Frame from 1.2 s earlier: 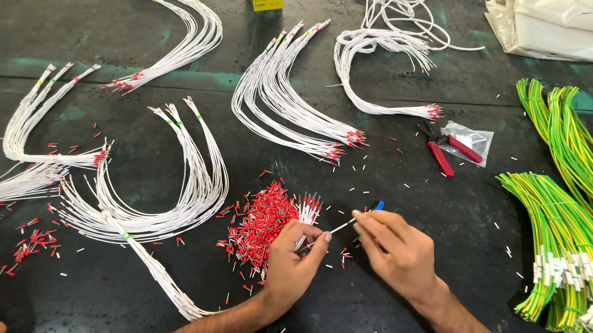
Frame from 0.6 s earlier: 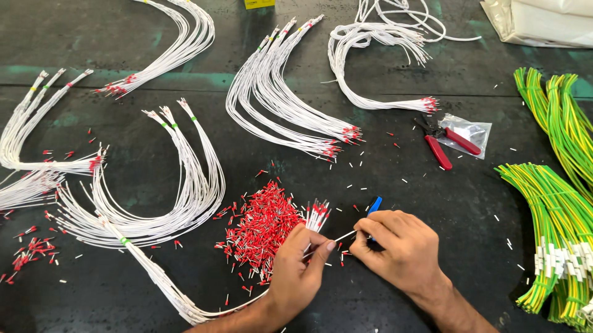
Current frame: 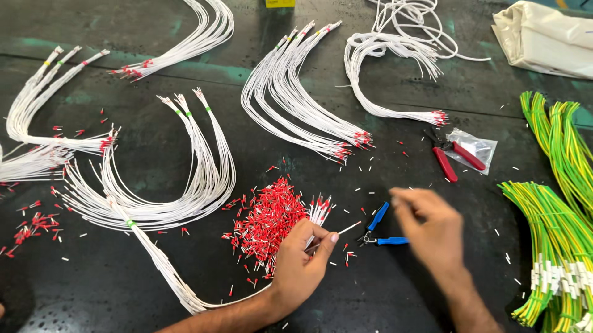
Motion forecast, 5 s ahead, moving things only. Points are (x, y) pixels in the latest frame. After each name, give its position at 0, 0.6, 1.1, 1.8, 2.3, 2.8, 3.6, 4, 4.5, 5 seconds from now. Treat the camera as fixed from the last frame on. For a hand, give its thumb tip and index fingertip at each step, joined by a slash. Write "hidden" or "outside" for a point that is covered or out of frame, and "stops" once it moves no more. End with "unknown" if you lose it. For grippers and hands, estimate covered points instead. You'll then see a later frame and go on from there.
left hand: (334, 236)/(327, 243) (333, 238)/(325, 245) (333, 239)/(327, 245) (336, 241)/(329, 246) (334, 241)/(329, 245) (333, 239)/(328, 240) (330, 259)/(347, 253) (330, 283)/(346, 275) (315, 262)/(322, 219) (320, 252)/(325, 214)
right hand: (399, 201)/(397, 189) (370, 223)/(364, 216) (371, 224)/(364, 212) (370, 225)/(364, 213) (365, 229)/(362, 214) (359, 236)/(357, 216) (393, 206)/(374, 189) (378, 263)/(323, 225) (381, 235)/(348, 205) (328, 258)/(325, 259)

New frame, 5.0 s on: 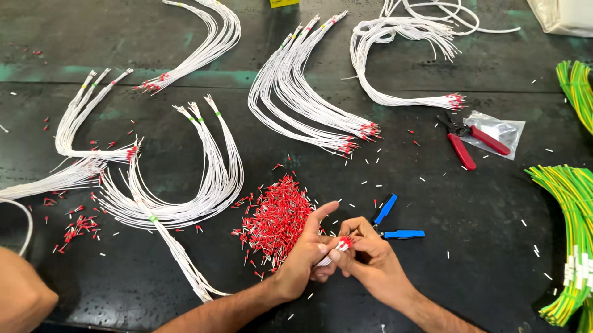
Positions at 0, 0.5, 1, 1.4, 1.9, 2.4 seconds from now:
white wire bundle with red ferrules and green tape: (201, 287) (239, 274) (239, 276) (240, 276) (237, 274) (255, 261)
left hand: (327, 246)/(334, 209) (341, 237)/(349, 239) (336, 233)/(346, 235) (340, 238)/(347, 241) (346, 243)/(360, 244) (349, 240)/(351, 233)
right hand: (336, 252)/(334, 253) (359, 222)/(353, 214) (360, 225)/(353, 221) (361, 223)/(352, 218) (361, 225)/(350, 223) (375, 200)/(364, 200)

